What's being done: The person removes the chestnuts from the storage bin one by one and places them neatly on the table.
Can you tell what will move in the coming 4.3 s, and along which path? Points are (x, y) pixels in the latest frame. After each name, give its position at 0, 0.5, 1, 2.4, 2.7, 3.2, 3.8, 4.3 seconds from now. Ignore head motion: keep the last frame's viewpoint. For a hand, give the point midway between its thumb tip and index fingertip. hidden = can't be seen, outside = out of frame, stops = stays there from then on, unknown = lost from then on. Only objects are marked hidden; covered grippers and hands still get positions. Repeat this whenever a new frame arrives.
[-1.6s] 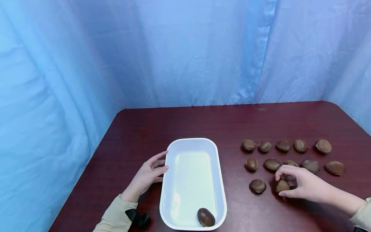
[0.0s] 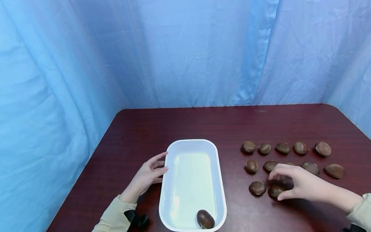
brown chestnut: (205, 219) (205, 219) (205, 219) (205, 219) (205, 219) (200, 219) (196, 202) (194, 191)
right hand: (274, 187) (260, 175) (229, 169) (201, 217) (203, 221) (205, 223) (201, 205) (197, 196)

